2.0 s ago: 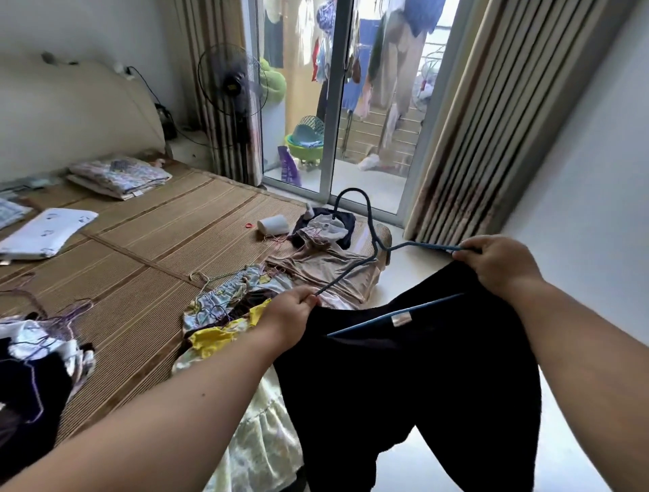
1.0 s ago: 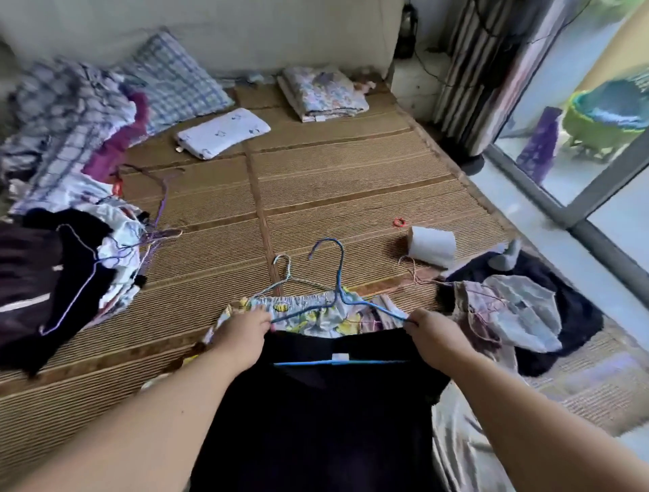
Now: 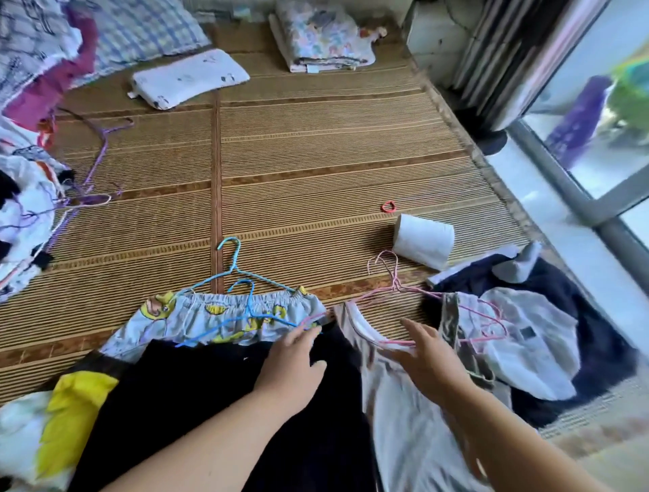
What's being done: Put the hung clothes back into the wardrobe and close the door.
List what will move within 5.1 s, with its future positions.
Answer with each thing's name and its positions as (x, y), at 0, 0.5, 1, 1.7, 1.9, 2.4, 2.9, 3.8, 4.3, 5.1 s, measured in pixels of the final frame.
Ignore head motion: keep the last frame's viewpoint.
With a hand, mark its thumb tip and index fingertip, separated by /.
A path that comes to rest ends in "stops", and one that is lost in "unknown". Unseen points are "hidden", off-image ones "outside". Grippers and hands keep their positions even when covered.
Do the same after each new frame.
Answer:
taupe and white tank tops on pink hangers: (416, 406) (416, 406) (467, 363) hidden hidden hidden hidden hidden hidden hidden
left hand: (322, 354)/(317, 319) (410, 315)/(394, 291) (450, 250)/(438, 261) unknown
right hand: (390, 349)/(398, 314) (437, 299)/(433, 278) (492, 286)/(506, 293) unknown

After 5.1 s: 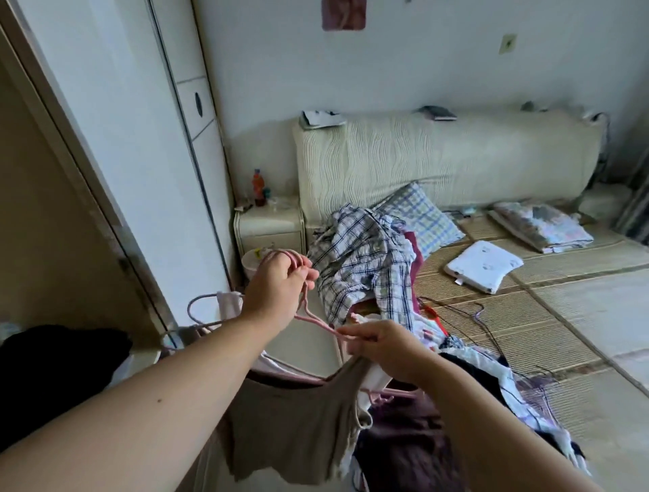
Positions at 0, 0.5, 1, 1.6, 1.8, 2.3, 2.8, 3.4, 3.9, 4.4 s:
taupe and white tank tops on pink hangers: (294, 421) (339, 326) (381, 325) (400, 340) (399, 341) (403, 339) (407, 315) (362, 222) (325, 185) (255, 211)
red-trimmed white camisole on purple hanger: (428, 327) (428, 327) (428, 327) (428, 327) (424, 332) (435, 310) (439, 259) (373, 174) (393, 173) (319, 178)
left hand: (300, 263)/(310, 265) (357, 221)/(360, 224) (418, 240)/(419, 245) (441, 275)/(443, 278) (441, 279)/(444, 281) (437, 272)/(440, 274) (430, 237)/(432, 240) (366, 119)/(370, 116) (324, 37)/(327, 39) (207, 26)/(210, 47)
right hand: (344, 344)/(333, 329) (425, 276)/(429, 268) (461, 297)/(475, 294) (478, 321)/(492, 323) (478, 328)/(486, 327) (488, 299)/(487, 299) (491, 228)/(488, 225) (417, 118)/(413, 119) (352, 101)/(345, 98) (250, 102)/(244, 109)

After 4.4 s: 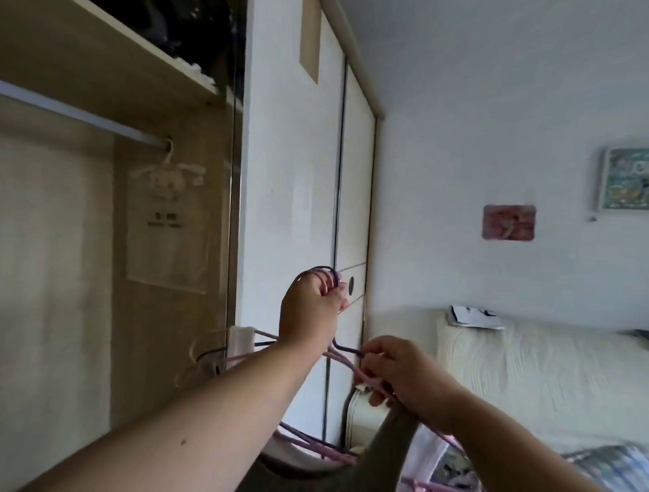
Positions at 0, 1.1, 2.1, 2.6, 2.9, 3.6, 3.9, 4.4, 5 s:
taupe and white tank tops on pink hangers: (345, 467) (146, 236) (138, 227) (122, 260) (122, 260) hidden hidden hidden hidden
red-trimmed white camisole on purple hanger: (441, 462) (209, 245) (186, 234) (175, 224) hidden hidden hidden hidden hidden
left hand: (343, 282)/(340, 298) (161, 124)/(144, 127) (138, 144)/(131, 127) (149, 156)/(152, 130) (250, 245)/(254, 215) outside unknown
right hand: (364, 354)/(356, 359) (163, 169)/(162, 154) (142, 174)/(140, 166) (157, 169)/(171, 137) (253, 249)/(249, 209) outside unknown

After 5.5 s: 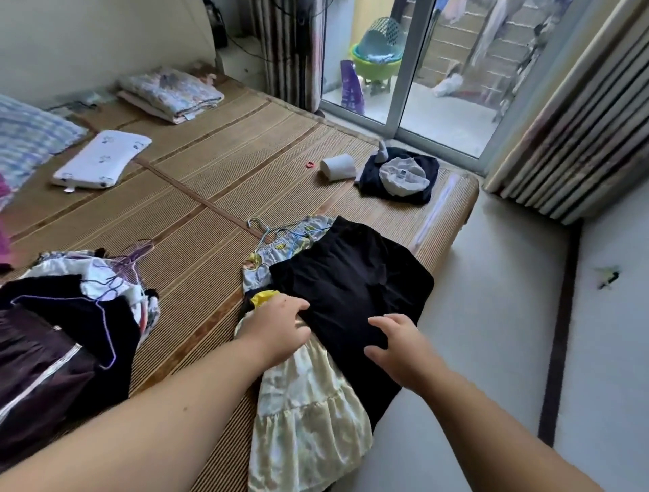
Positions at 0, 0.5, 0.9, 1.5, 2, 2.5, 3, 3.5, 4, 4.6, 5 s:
black trousers on blue hanger: (355, 289) (355, 289) (355, 289) (340, 269) (360, 269) (348, 253) stops
yellow-collared floral dress on purple hanger: (299, 401) (299, 401) (299, 401) (299, 401) (299, 401) (291, 332) (291, 301) (256, 310) (272, 337) (272, 327) (234, 313)
black garment on white hanger: outside outside outside outside (295, 279) (289, 281) (287, 257) (292, 261) (287, 281) (291, 275) (276, 261)
pink-strapped garment on purple hanger: hidden hidden hidden hidden hidden hidden hidden (276, 272) (276, 272) (277, 267) (260, 239)
left hand: (306, 325)/(308, 301) (288, 267)/(285, 256) (283, 277)/(272, 270) (276, 263)/(268, 262) (279, 280)/(273, 278) (264, 279)/(263, 278) (264, 249)/(265, 254) (196, 247)/(198, 244) (229, 282)/(239, 280) (234, 269)/(245, 269) (202, 229)/(215, 230)
right hand: (364, 346)/(367, 316) (319, 263)/(320, 248) (289, 242)/(296, 231) (325, 217)/(324, 219) (342, 223)/(348, 213) (274, 273)/(284, 270) (238, 252)/(254, 246) (235, 266)/(237, 268) (286, 265)/(283, 262) (272, 266)/(272, 265) (242, 239)/(242, 237)

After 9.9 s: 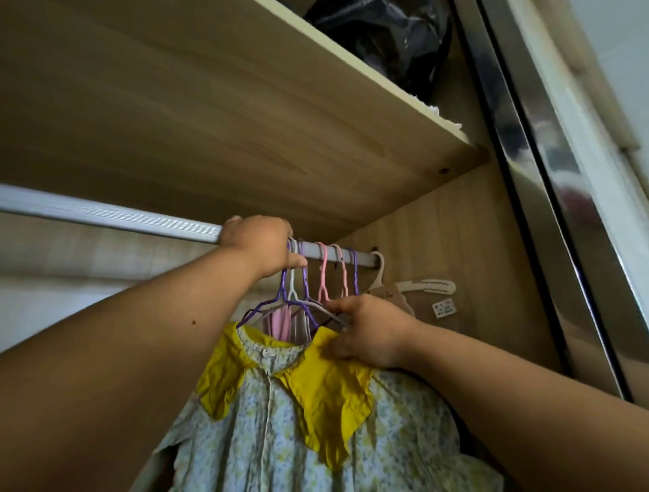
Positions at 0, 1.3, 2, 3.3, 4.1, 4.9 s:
pink-strapped garment on purple hanger: (281, 323) hidden hidden hidden hidden (263, 368)

